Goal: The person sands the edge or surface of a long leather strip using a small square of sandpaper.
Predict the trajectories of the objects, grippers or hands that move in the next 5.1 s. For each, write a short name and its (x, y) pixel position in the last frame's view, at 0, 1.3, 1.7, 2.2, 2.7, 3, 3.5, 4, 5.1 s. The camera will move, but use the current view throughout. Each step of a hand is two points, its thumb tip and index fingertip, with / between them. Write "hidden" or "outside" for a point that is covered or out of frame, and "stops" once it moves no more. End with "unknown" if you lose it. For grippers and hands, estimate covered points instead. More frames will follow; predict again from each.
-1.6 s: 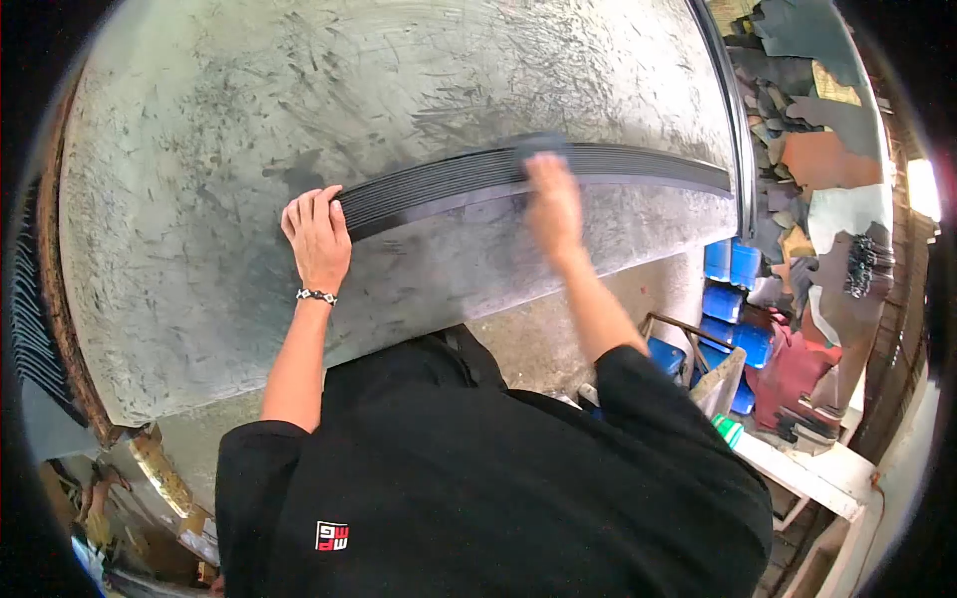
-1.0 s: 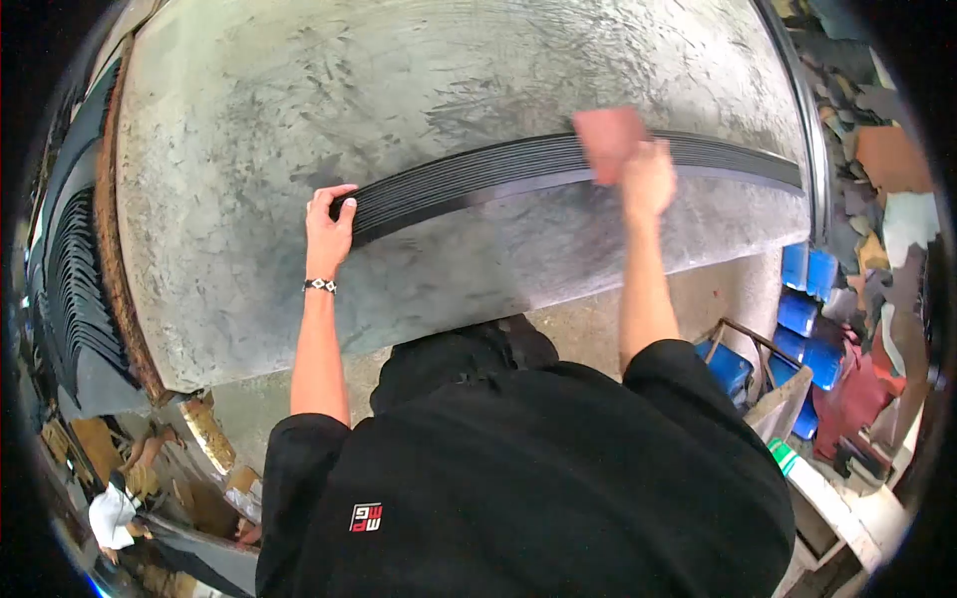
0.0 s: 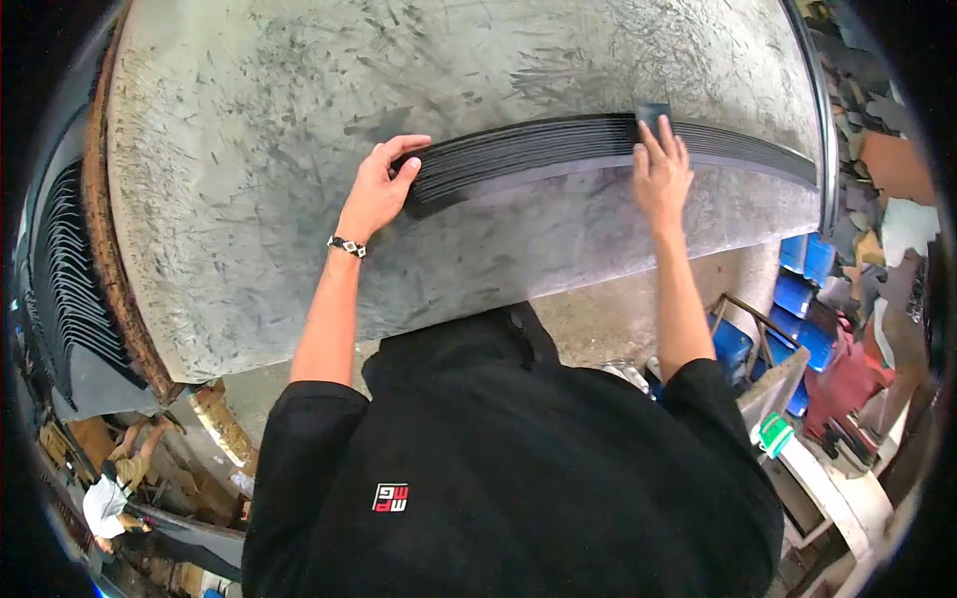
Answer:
bundle of long black leather strips: (591, 141) (613, 131) (603, 136) (599, 138) (614, 140) (656, 139) (689, 140) (722, 142) (757, 155)
dark square of sandpaper: (653, 126) (566, 127) (545, 129) (662, 130) (655, 130) (715, 133) (653, 129) (686, 130) (813, 176)
left hand: (416, 157)/(423, 141) (441, 197)/(412, 144) (446, 197)/(413, 146) (446, 198)/(412, 146) (447, 197)/(415, 146) (445, 197)/(418, 145) (604, 128)/(594, 90) (605, 125)/(595, 89) (739, 141)/(735, 116)
right hand: (633, 148)/(641, 122) (553, 166)/(543, 131) (531, 169)/(521, 133) (614, 143)/(624, 123) (629, 148)/(641, 124) (695, 153)/(699, 129) (639, 150)/(652, 125) (670, 148)/(684, 127) (803, 161)/(808, 159)

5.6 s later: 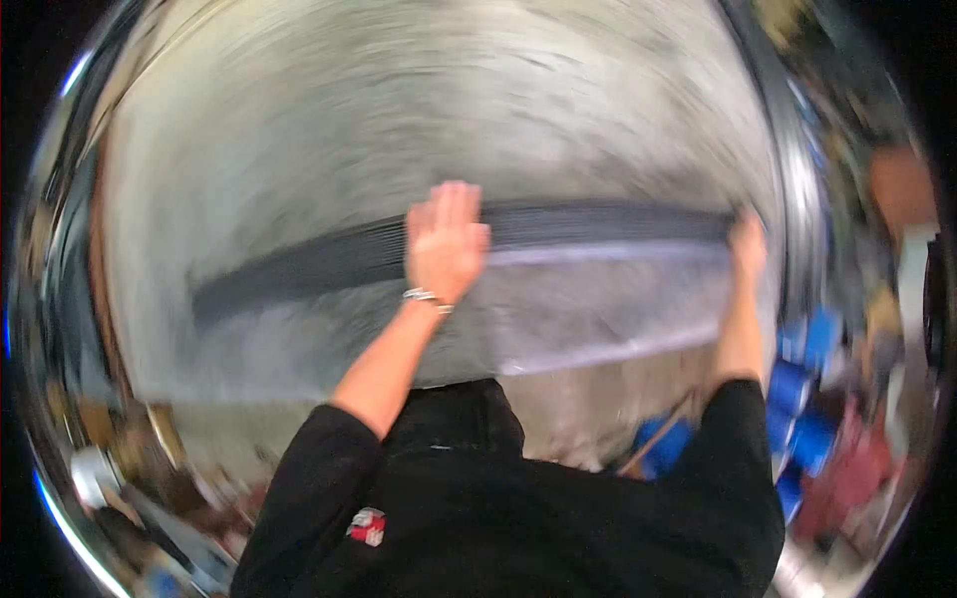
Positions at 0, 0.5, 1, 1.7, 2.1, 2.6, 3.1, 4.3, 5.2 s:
bundle of long black leather strips: (501, 230) (320, 273) (290, 251) (328, 283) (330, 285) (320, 257) (290, 275) (240, 285) (229, 291)
dark square of sandpaper: (740, 221) (352, 204) (202, 304) (238, 289) (240, 282) (239, 275) (245, 222) (231, 280) (240, 286)
left hand: (479, 225)/(468, 187) (305, 263)/(273, 242) (322, 244)/(295, 223) (315, 247)/(290, 227) (313, 248)/(291, 225) (314, 247)/(287, 226) (231, 276)/(223, 264) (177, 237)/(215, 249) (183, 238)/(217, 250)
right hand: (734, 220)/(738, 203) (354, 235)/(339, 198) (213, 336)/(190, 329) (249, 324)/(224, 320) (249, 319)/(220, 311) (236, 316)/(220, 295) (221, 249)/(221, 211) (218, 310)/(213, 286) (235, 312)/(226, 290)

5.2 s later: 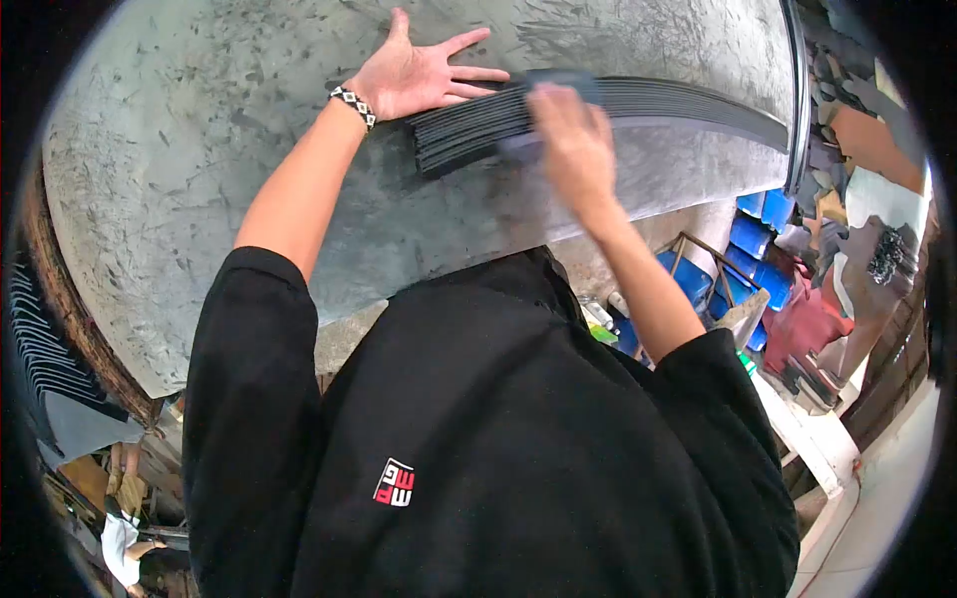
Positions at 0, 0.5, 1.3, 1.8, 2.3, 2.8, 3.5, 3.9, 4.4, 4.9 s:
bundle of long black leather strips: (613, 102) (660, 100) (672, 104) (701, 98) (731, 116) (727, 120) (760, 132) (764, 134) (772, 140) (775, 138)
dark square of sandpaper: (556, 97) (610, 91) (611, 89) (787, 184) (743, 166) (740, 175) stops
left hand: (400, 7)/(491, 40) (408, 1)/(495, 37) (516, 116)/(508, 73) (632, 86)/(621, 50) (716, 116)/(712, 86) (709, 138)/(719, 106) (743, 137)/(752, 117) (763, 148)/(770, 124) (772, 154)/(781, 138) (774, 158)/(783, 143)
right hand: (543, 130)/(534, 98) (589, 122)/(587, 91) (599, 117)/(618, 90) (783, 172)/(794, 174) (748, 174)/(754, 166) (771, 154)/(793, 140) (774, 149)/(782, 132) (799, 174)/(791, 160) (801, 165)/(791, 148) (803, 166)/(791, 145)

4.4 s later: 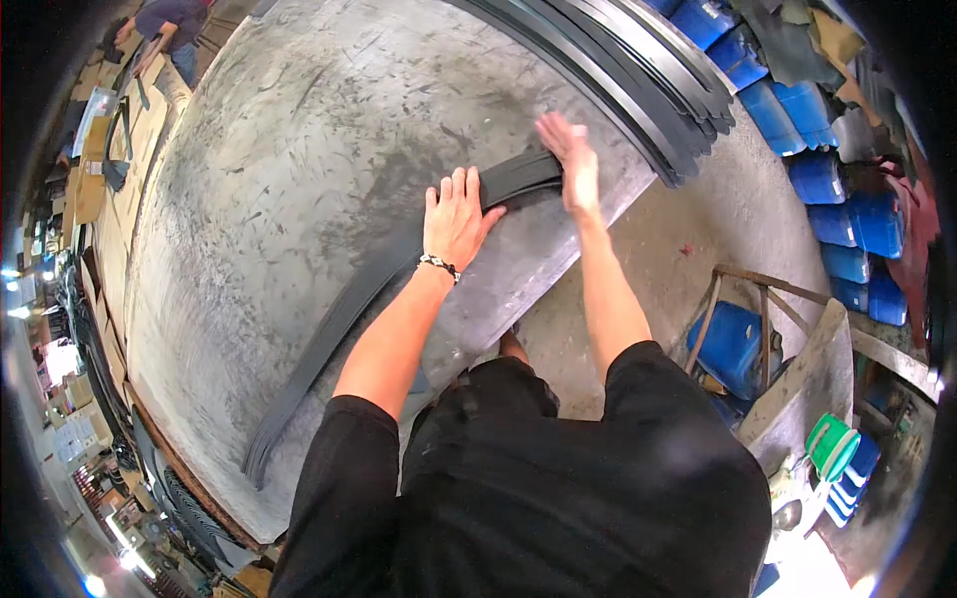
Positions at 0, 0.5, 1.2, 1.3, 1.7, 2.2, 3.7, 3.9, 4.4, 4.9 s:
bundle of long black leather strips: (396, 257) (389, 254) (345, 298) (340, 308) (346, 310) (322, 338) (267, 428) (265, 432) (279, 409) (300, 380)
dark square of sandpaper: (417, 381) (417, 381) (417, 381) (417, 381) (417, 381) (390, 354) stops
left hand: (499, 208)/(472, 168) (513, 203)/(491, 164) (433, 251)/(394, 214) (404, 268)/(374, 238) (405, 270)/(379, 240) (349, 328)/(303, 299) (272, 464)/(252, 459) (270, 465)/(249, 462) (272, 474)/(252, 472) (279, 477)/(260, 478)
right hand: (583, 123)/(555, 112) (585, 118)/(551, 108) (515, 201)/(492, 164) (513, 200)/(492, 162) (459, 280)/(439, 246) (395, 403)/(360, 379) (282, 431)/(255, 420) (277, 431)/(251, 421) (297, 433)/(267, 412) (362, 407)/(347, 377)

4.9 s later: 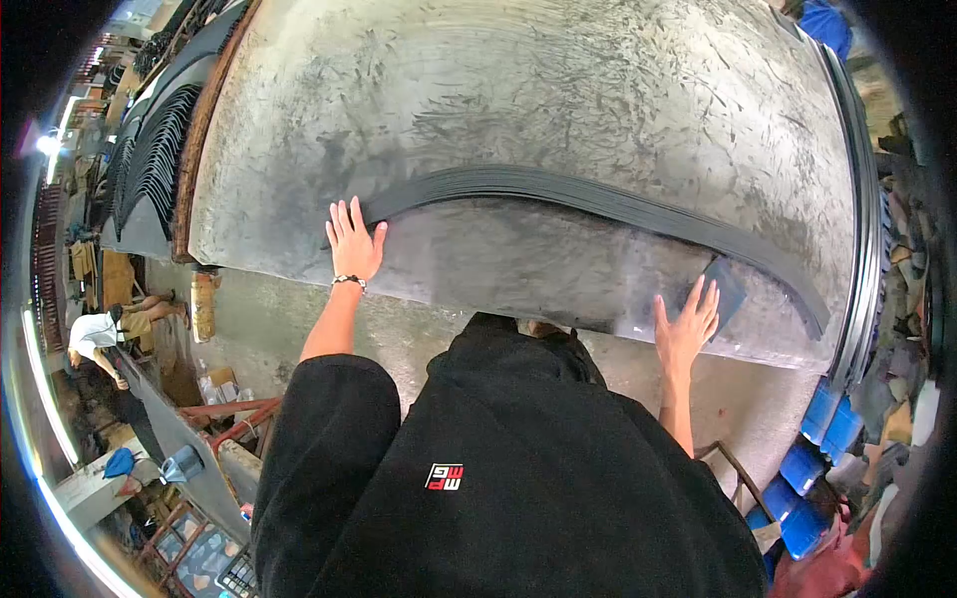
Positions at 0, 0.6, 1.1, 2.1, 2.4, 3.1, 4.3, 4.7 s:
bundle of long black leather strips: (583, 196) (525, 182) (476, 180) (550, 187) (588, 197) (579, 194) (531, 186) (485, 181)
dark square of sandpaper: (718, 295) (718, 295) (718, 295) (718, 295) (720, 292) (737, 290) (587, 204) (617, 217)
left hand: (381, 224)/(352, 198) (369, 227)/(352, 198) (368, 223)/(352, 197) (449, 206)/(441, 167) (509, 203)/(508, 164) (509, 203)/(506, 162) (412, 210)/(405, 173) (412, 212)/(402, 178)
right hand: (658, 297)/(701, 275) (640, 238)/(679, 224) (422, 156)/(447, 122) (672, 295)/(719, 282) (680, 295)/(718, 283) (716, 297)/(743, 287) (550, 221)/(559, 183) (564, 208)/(577, 186)

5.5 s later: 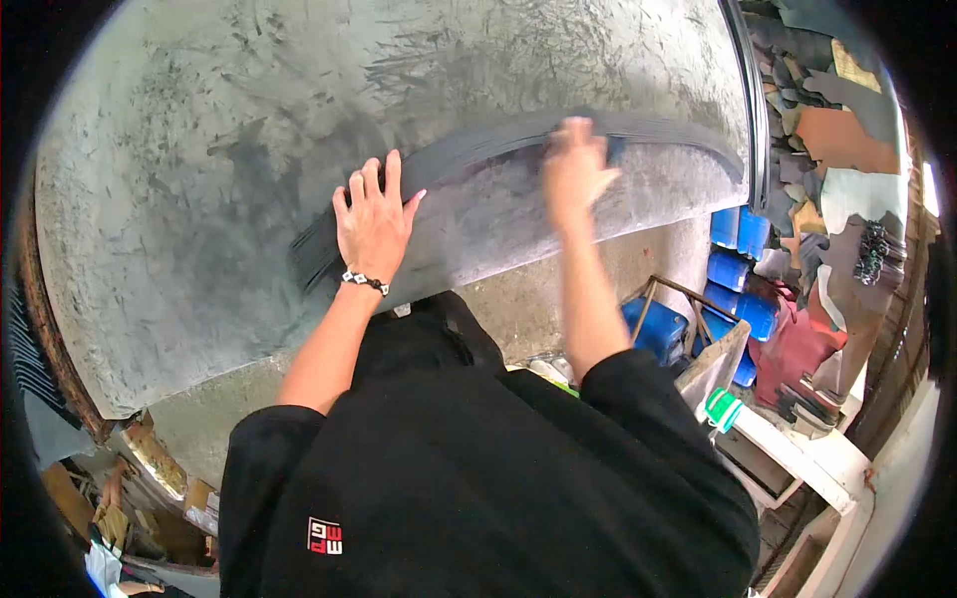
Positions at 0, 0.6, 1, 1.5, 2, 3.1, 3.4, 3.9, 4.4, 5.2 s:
bundle of long black leather strips: (516, 132) (530, 130) (530, 130) (519, 133) (535, 130) (567, 124) (579, 121) (590, 123) (551, 127) (509, 137)
dark square of sandpaper: (588, 147) (468, 151) (474, 151) (575, 129) (615, 131) (521, 126) (546, 116) (553, 120) (641, 136) (410, 167)
left hand: (417, 193)/(392, 154) (416, 191)/(393, 158) (414, 194)/(394, 159) (418, 192)/(392, 158) (418, 191)/(393, 158) (476, 127)/(469, 125) (478, 125)/(470, 124) (479, 129)/(472, 129) (479, 128)/(471, 129) (367, 189)/(364, 183)
right hand: (531, 160)/(539, 132) (462, 182)/(458, 145) (468, 181)/(463, 149) (534, 142)/(534, 115) (574, 128)/(578, 107) (504, 153)/(500, 122) (528, 141)/(526, 111) (535, 151)/(533, 119) (597, 143)/(599, 113) (417, 199)/(402, 165)

